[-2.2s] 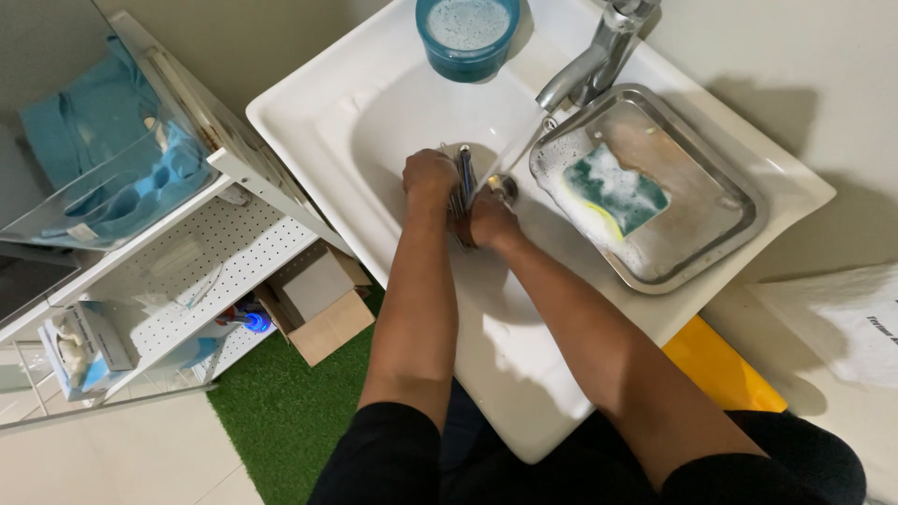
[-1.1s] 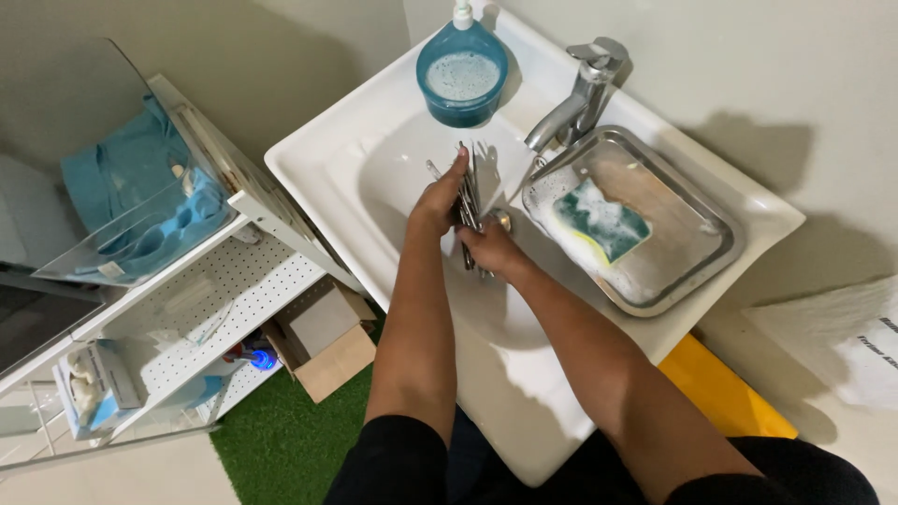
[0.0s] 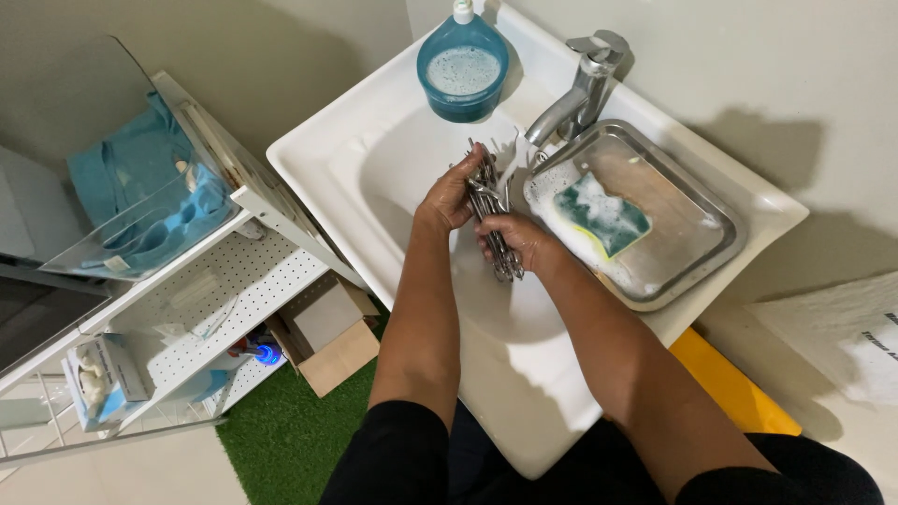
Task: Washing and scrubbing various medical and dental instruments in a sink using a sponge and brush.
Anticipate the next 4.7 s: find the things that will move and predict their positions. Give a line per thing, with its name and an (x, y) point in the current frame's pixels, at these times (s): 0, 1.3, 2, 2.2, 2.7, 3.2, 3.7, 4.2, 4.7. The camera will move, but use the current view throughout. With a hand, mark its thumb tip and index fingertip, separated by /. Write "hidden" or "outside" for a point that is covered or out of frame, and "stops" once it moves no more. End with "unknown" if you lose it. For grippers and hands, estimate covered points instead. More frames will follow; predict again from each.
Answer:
bunch of metal dental instruments: (492, 215) (494, 222) (496, 231) (471, 229) (457, 229) (457, 229) (471, 231) (465, 231) (476, 212)
left hand: (478, 146)/(495, 158) (516, 188)/(516, 179) (512, 185)/(491, 176) (473, 175)/(468, 183) (451, 182)/(438, 184) (464, 191)/(443, 184) (465, 192)/(443, 178) (469, 197)/(435, 180) (482, 174)/(482, 178)
right hand: (478, 225)/(478, 227) (481, 231)/(469, 235) (484, 237)/(473, 241) (471, 231)/(462, 235) (487, 254)/(478, 252) (489, 231)/(480, 226) (504, 226)/(498, 225) (509, 217)/(506, 211) (469, 248)/(471, 241)

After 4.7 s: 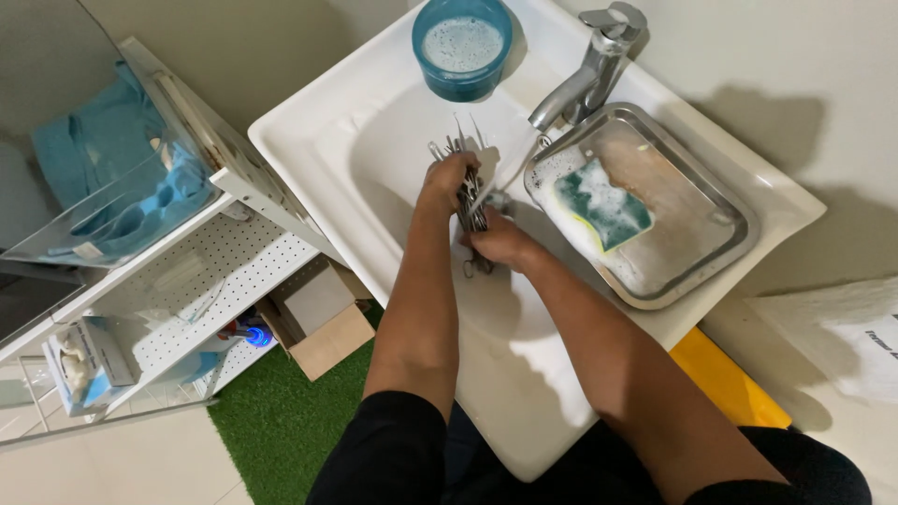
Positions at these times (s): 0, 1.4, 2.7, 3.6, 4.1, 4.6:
bunch of metal dental instruments: (470, 201) (465, 219) (466, 212) (478, 220) stops
left hand: (477, 160)/(476, 164) (454, 184)/(451, 156) (454, 179)/(450, 176) (479, 148)/(490, 164) (479, 133)/(498, 145) (456, 143)/(455, 132)
right hand: (463, 239)/(464, 232) (477, 215)/(491, 213) (475, 212)/(473, 196) (501, 146)/(474, 154) (483, 142)/(480, 157) (525, 151)/(513, 145)

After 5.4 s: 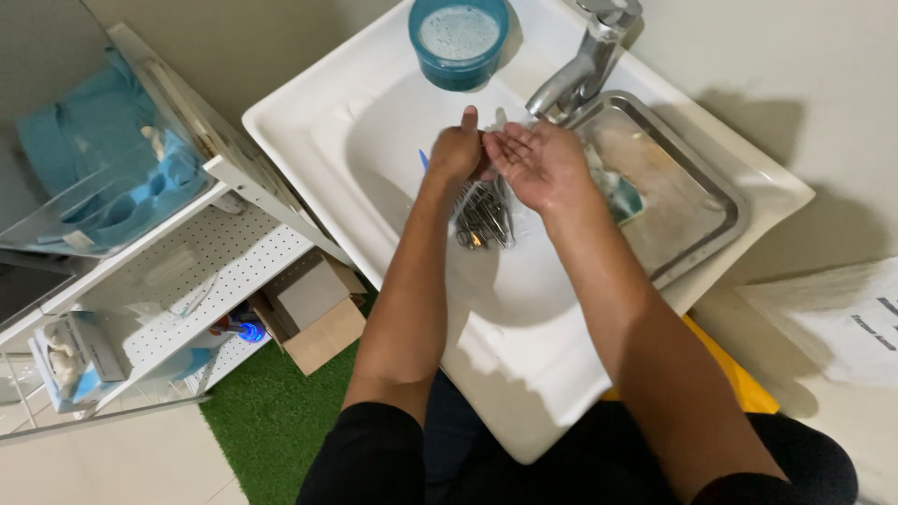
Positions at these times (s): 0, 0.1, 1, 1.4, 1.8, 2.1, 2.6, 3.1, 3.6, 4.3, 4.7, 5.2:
bunch of metal dental instruments: (484, 210) (484, 210) (484, 210) (484, 210) (484, 210) (459, 196) (464, 195) (465, 194) (469, 187) (459, 193) (455, 186) (452, 194)
left hand: (469, 104)/(492, 146) (473, 110)/(497, 140) (501, 111)/(512, 130) (483, 119)/(484, 123) (442, 162)/(437, 160) (449, 172)/(429, 174) (467, 198)/(448, 190) (469, 187)/(445, 177) (423, 213)/(409, 205) (444, 179)/(441, 177) (439, 176)/(431, 171) (456, 170)/(447, 180)
right hand: (537, 122)/(513, 128) (532, 120)/(515, 119) (516, 118)/(503, 116) (503, 135)/(495, 132) (493, 171)/(485, 164) (476, 207)/(476, 186) (473, 211)/(495, 185) (468, 213)/(480, 196) (476, 193)/(473, 180) (466, 203)/(462, 191) (464, 168)/(462, 169) (473, 131)/(478, 140)

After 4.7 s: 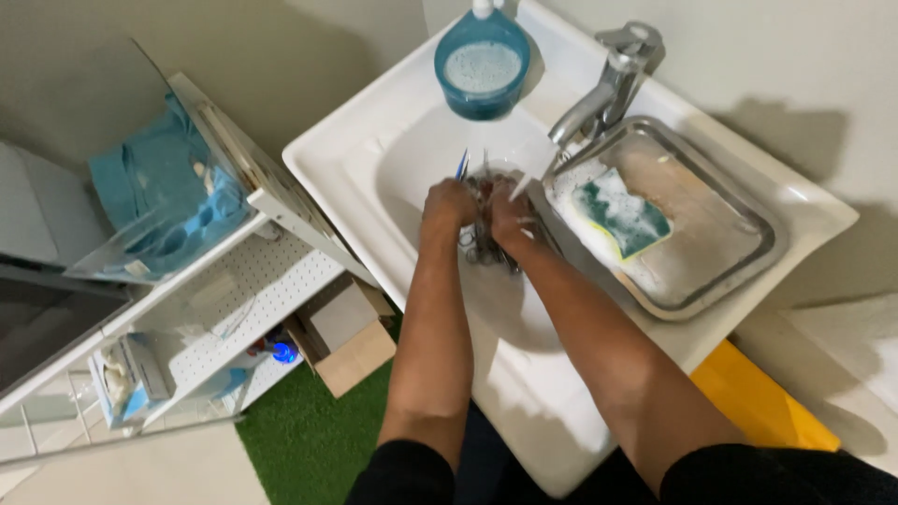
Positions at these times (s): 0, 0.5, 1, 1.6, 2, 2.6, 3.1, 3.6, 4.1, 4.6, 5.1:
bunch of metal dental instruments: (481, 217) (477, 229) (495, 233) (532, 234) (529, 232) (524, 230) (524, 237) (520, 222) (520, 225) (526, 225) (530, 229)
left hand: (466, 203)/(458, 199) (483, 198)/(474, 208) (498, 183)/(508, 192) (516, 204)/(522, 200) (518, 193)/(515, 194) (508, 179)/(504, 165) (508, 183)/(515, 184) (506, 184)/(512, 179) (510, 190)/(515, 183) (520, 201)/(517, 198) (516, 206)/(520, 192)
right hand: (492, 194)/(490, 195) (499, 160)/(504, 168) (506, 199)/(504, 207) (508, 222)/(500, 214) (513, 211)/(506, 206) (500, 217)/(498, 217) (515, 204)/(494, 233) (531, 200)/(498, 201) (527, 205)/(489, 213) (504, 220)/(489, 232) (495, 238)/(492, 229)

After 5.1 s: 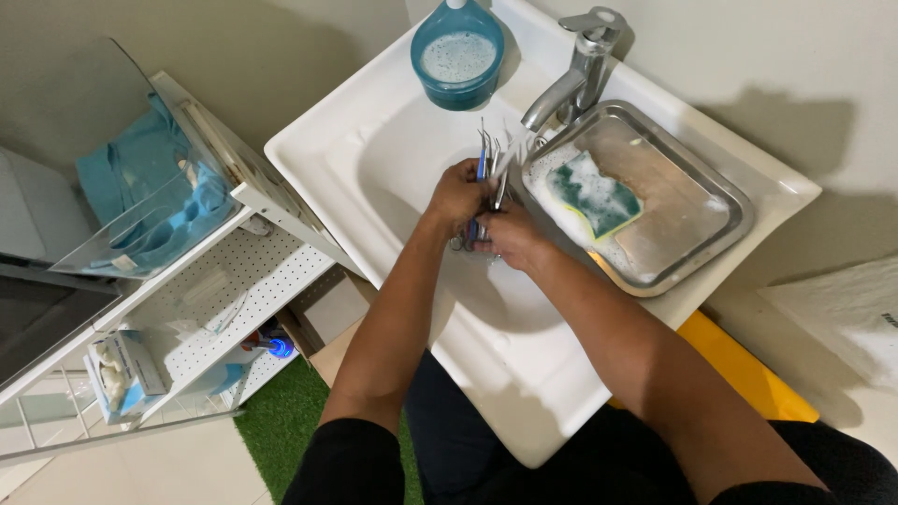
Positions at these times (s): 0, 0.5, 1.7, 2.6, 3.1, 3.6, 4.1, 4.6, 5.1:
bunch of metal dental instruments: (488, 185) (487, 182) (488, 192) (498, 202) (478, 194) (485, 192) (483, 200) (466, 194) (467, 219)
left hand: (495, 183)/(498, 170) (498, 171)/(501, 163) (493, 166)/(499, 156) (506, 185)/(516, 173) (482, 153)/(487, 152) (481, 161)/(487, 161) (490, 170)/(497, 176) (483, 174)/(484, 173) (472, 196)/(451, 207)
right hand: (476, 215)/(473, 206) (471, 219)/(464, 220) (489, 194)/(483, 204) (483, 210)/(467, 215) (484, 192)/(475, 210) (516, 179)/(500, 196) (489, 185)/(480, 199) (487, 193)/(478, 202) (482, 204)/(488, 198)

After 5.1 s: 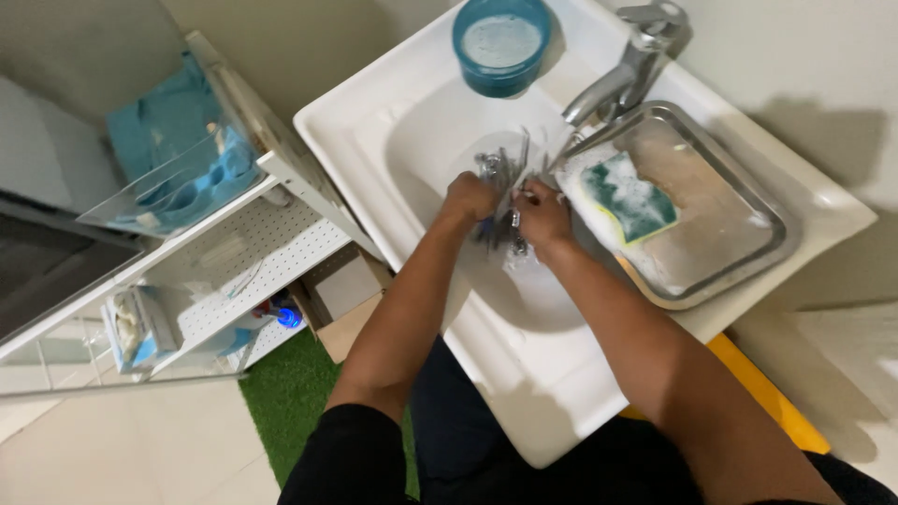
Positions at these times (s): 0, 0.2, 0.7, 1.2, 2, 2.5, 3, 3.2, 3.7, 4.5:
metal tweezers: (521, 168) (516, 157) (533, 165) (504, 152) (520, 131) (463, 109) (428, 142) (400, 125) (397, 130) hidden
left hand: (501, 183)/(478, 193) (501, 164)/(503, 171) (516, 182)/(514, 174) (489, 174)/(488, 160) (509, 159)/(509, 151) (467, 140)/(468, 127) (423, 163)/(428, 159) (404, 162)/(411, 157) (396, 158)/(395, 143) (486, 187)/(480, 189)
right hand: (513, 193)/(519, 187) (514, 192)/(510, 189) (515, 198)/(522, 176) (501, 190)/(498, 173) (522, 147)/(509, 151) (477, 128)/(470, 135) (432, 135)/(439, 136) (401, 139)/(409, 125) (410, 143)/(417, 132) (537, 137)/(535, 118)

